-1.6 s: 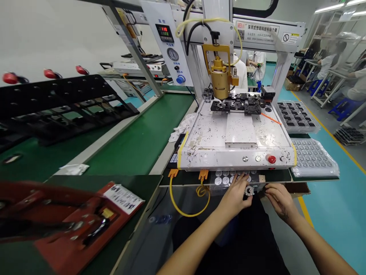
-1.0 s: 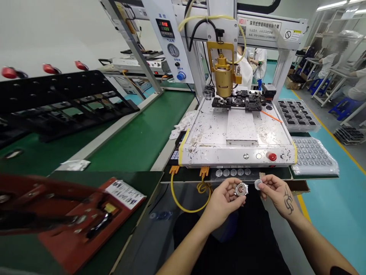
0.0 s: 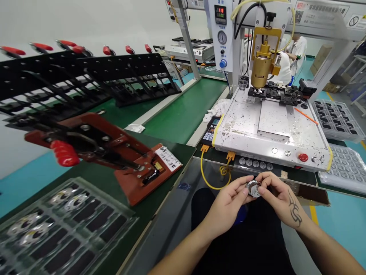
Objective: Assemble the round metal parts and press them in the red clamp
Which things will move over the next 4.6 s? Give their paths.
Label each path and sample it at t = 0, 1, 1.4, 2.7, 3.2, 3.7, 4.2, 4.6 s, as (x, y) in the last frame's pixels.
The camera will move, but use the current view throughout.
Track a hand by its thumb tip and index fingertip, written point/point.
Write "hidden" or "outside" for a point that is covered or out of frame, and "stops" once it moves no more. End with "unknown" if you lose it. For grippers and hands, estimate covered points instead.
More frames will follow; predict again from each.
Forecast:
round silver watch case: (253, 188) (251, 189) (246, 187) (221, 192) (188, 185) (165, 172) (145, 167) (130, 184)
round silver watch case: hidden hidden hidden hidden hidden (133, 182) (129, 191) hidden
red toggle clamp press: (112, 154) (112, 154) (112, 154) (112, 154) (89, 176) (112, 155) stops
left hand: (251, 189)/(255, 178) (254, 193)/(256, 181) (247, 190)/(248, 171) (211, 184)/(212, 176) outside (113, 181)/(112, 185) (143, 192)/(141, 186) outside
right hand: (260, 187)/(263, 193) (255, 187)/(260, 194) (250, 188)/(247, 189) (233, 191)/(220, 178) (207, 180)/(197, 165) (181, 171)/(175, 162) (162, 170)/(158, 165) (148, 180)/(135, 177)

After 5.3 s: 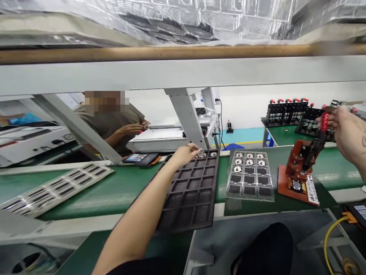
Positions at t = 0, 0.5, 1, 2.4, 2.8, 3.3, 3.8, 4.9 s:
round silver watch case: (201, 153) (213, 158) (213, 160) hidden hidden hidden hidden hidden
round silver watch case: (237, 169) (237, 169) (238, 161) hidden hidden outside outside outside
left hand: (203, 151)/(199, 151) (221, 159)/(219, 158) (243, 166)/(241, 165) outside outside outside outside outside

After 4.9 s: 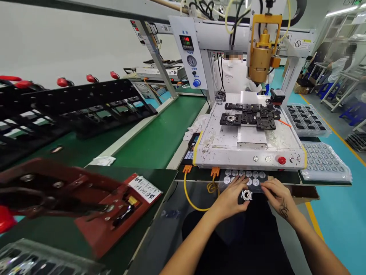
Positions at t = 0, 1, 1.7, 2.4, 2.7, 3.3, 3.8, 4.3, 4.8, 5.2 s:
round silver watch case: (246, 195) (249, 184) (234, 197) (235, 205) (234, 205) (234, 203) (229, 198) (222, 204) (209, 213) (188, 202)
small round metal disc: hidden hidden (251, 192) (237, 206) (236, 207) hidden hidden hidden hidden hidden
red toggle clamp press: (77, 202) (77, 202) (77, 202) (77, 202) (77, 202) (77, 202) (77, 202) (77, 202) (77, 202) (62, 226)
left hand: (246, 202)/(249, 193) (250, 189)/(252, 182) (239, 200)/(235, 190) (230, 207)/(236, 193) (231, 207)/(237, 194) (237, 210)/(239, 195) (229, 207)/(227, 191) (224, 208)/(224, 207) (211, 211)/(211, 212) (12, 233)/(22, 257)
right hand: (265, 187)/(260, 187) (277, 189)/(275, 188) (252, 188)/(255, 194) (240, 200)/(245, 207) (238, 201)/(243, 208) (239, 202)/(246, 209) (232, 199)/(233, 199) (224, 206)/(226, 204) (216, 220)/(203, 209) (199, 205)/(190, 194)

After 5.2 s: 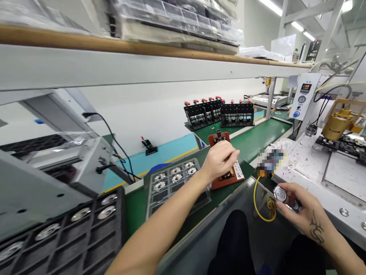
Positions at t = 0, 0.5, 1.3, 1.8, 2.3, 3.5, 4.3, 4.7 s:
round silver watch case: hidden (223, 174) (217, 177) (106, 190) (23, 243) (68, 235) hidden hidden
round silver watch case: (334, 143) (334, 143) (334, 143) (334, 143) (334, 143) (334, 143) (334, 143) (317, 152)
round silver watch case: (280, 193) (256, 175) (233, 171) (223, 175) (223, 177) (223, 177) hidden hidden
round silver watch case: (192, 171) (192, 171) (192, 171) (192, 171) (192, 171) (190, 169) (309, 195) outside
red toggle clamp press: (224, 162) (222, 154) (216, 154) (216, 154) (203, 163) (222, 156) stops
left hand: (238, 155)/(233, 165) (207, 111)/(207, 112) (220, 182)/(220, 178) (114, 191)/(116, 183) (49, 227)/(43, 234) (193, 169)/(190, 169) (305, 190)/(315, 191) (320, 159)/(321, 150)
right hand: (281, 202)/(279, 189) (255, 181)/(255, 173) (231, 176)/(232, 171) (226, 167)/(235, 168) (214, 118)/(212, 120) (274, 193)/(267, 184) (308, 203)/(309, 189) outside

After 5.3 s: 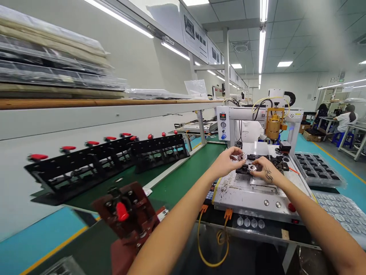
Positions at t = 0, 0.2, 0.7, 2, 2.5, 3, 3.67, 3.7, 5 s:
round silver watch case: (240, 157) (230, 171) (224, 197) (258, 244) (260, 233) (252, 230) (241, 235) (241, 235) (240, 241)
round silver watch case: (253, 167) (246, 167) (248, 155) (248, 155) (248, 155) (248, 155) hidden hidden hidden
small round metal disc: hidden hidden hidden hidden hidden (270, 236) (262, 250) (261, 250) hidden
clear sheet of round discs: (250, 223) (250, 223) (250, 223) (254, 226) (261, 224) (258, 222) stops
left hand: (244, 163)/(242, 155) (234, 177)/(233, 167) (228, 207)/(227, 193) (257, 258)/(261, 244) (261, 245)/(262, 236) (258, 247)/(253, 234) (242, 244)/(249, 236) (242, 245)/(249, 236) (248, 259)/(250, 244)
right hand: (252, 172)/(253, 167) (244, 169)/(247, 166) (253, 166)/(252, 163) (265, 236)/(262, 232) (287, 246)/(284, 246) (269, 232)/(273, 238) (262, 242)/(269, 258) (261, 242)/(269, 258) (251, 251)/(259, 261)

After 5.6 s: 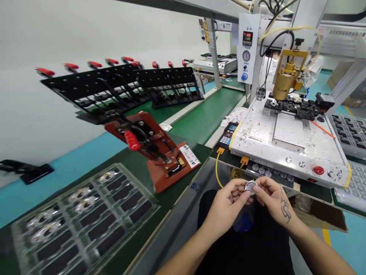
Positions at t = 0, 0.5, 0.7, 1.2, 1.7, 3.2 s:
round silver watch case: (250, 186) (231, 191) (216, 199) (196, 184) (181, 170) (126, 189)
round silver watch case: hidden hidden hidden hidden (161, 172) outside
red toggle clamp press: (153, 149) (153, 149) (153, 149) (143, 163) (146, 149) (77, 173)
left hand: (251, 192)/(250, 185) (239, 189)/(238, 190) (231, 190)/(232, 188) (143, 120)/(127, 145) (145, 165)/(145, 171) outside/(9, 248)
right hand: (253, 186)/(254, 188) (239, 195)/(238, 180) (235, 194)/(226, 181) (220, 171)/(217, 159) (197, 167)/(194, 160) outside/(32, 84)

